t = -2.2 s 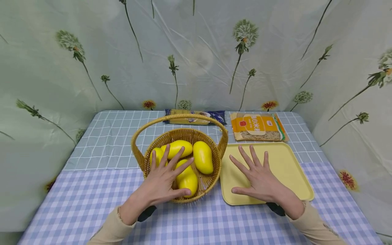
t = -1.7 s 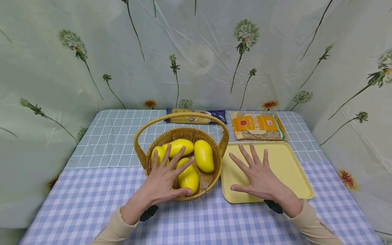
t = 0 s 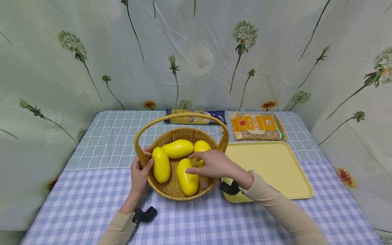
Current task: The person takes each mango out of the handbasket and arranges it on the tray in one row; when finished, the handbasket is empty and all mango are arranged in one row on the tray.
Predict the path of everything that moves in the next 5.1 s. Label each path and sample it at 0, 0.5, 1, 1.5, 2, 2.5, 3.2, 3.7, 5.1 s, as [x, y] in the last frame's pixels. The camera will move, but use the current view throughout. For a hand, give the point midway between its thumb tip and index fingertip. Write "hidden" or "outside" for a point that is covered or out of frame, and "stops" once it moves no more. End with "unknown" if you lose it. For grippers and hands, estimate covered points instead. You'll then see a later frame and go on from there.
yellow mango: [187, 177] [188, 177] [188, 175] [188, 175] [187, 175] [187, 174] [189, 166] [193, 160] [235, 161]
right hand: [186, 166] [181, 171] [178, 171] [178, 171] [175, 172] [176, 172] [179, 162] [185, 154] [238, 158]

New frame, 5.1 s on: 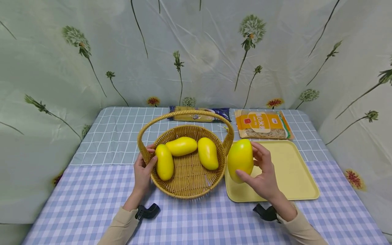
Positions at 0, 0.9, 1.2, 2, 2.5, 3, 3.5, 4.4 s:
yellow mango: [240, 161] [253, 154] [250, 154] [242, 160] [240, 162] [240, 162] [240, 163] [240, 159]
right hand: [243, 157] [254, 146] [250, 147] [240, 152] [238, 153] [238, 153] [240, 153] [246, 150]

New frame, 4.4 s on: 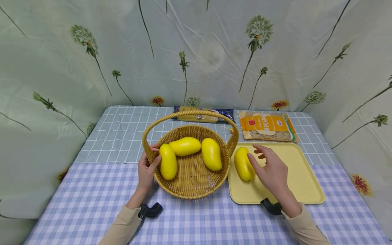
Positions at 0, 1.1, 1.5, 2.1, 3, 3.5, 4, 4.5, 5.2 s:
right hand: [250, 152] [216, 156] [204, 152] [200, 150] [201, 151] [199, 150] [198, 150] [199, 155] [199, 150]

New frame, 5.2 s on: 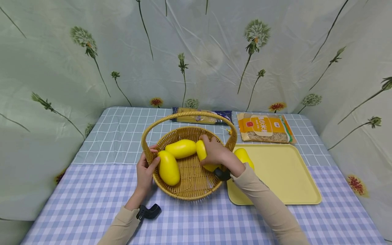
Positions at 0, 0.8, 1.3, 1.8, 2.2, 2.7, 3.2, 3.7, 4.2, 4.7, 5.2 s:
yellow mango: [207, 156] [205, 161] [204, 161] [209, 161] [220, 159] [240, 154] [261, 151] [268, 153] [266, 159] [264, 162] [263, 164]
right hand: [198, 151] [195, 156] [197, 158] [204, 159] [218, 158] [240, 153] [261, 148] [267, 147] [266, 151] [263, 153] [262, 155]

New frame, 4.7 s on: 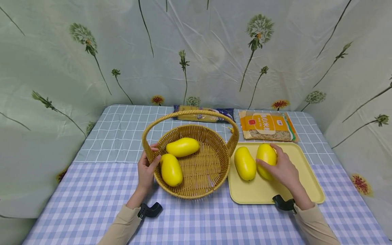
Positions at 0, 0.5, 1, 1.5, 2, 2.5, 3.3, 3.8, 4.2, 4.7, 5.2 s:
right hand: [265, 152] [264, 154] [265, 154] [267, 154] [270, 152] [254, 158] [207, 161] [183, 157] [174, 161] [167, 164] [163, 164]

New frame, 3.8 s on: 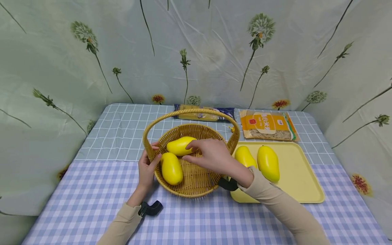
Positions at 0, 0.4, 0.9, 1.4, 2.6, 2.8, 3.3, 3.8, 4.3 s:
yellow mango: [171, 169] [171, 169] [171, 169] [172, 170] [178, 174] [182, 173] [185, 169] [188, 164] [191, 161]
right hand: [184, 156] [175, 160] [167, 163] [164, 163] [168, 169] [171, 170] [175, 167] [178, 160] [186, 157]

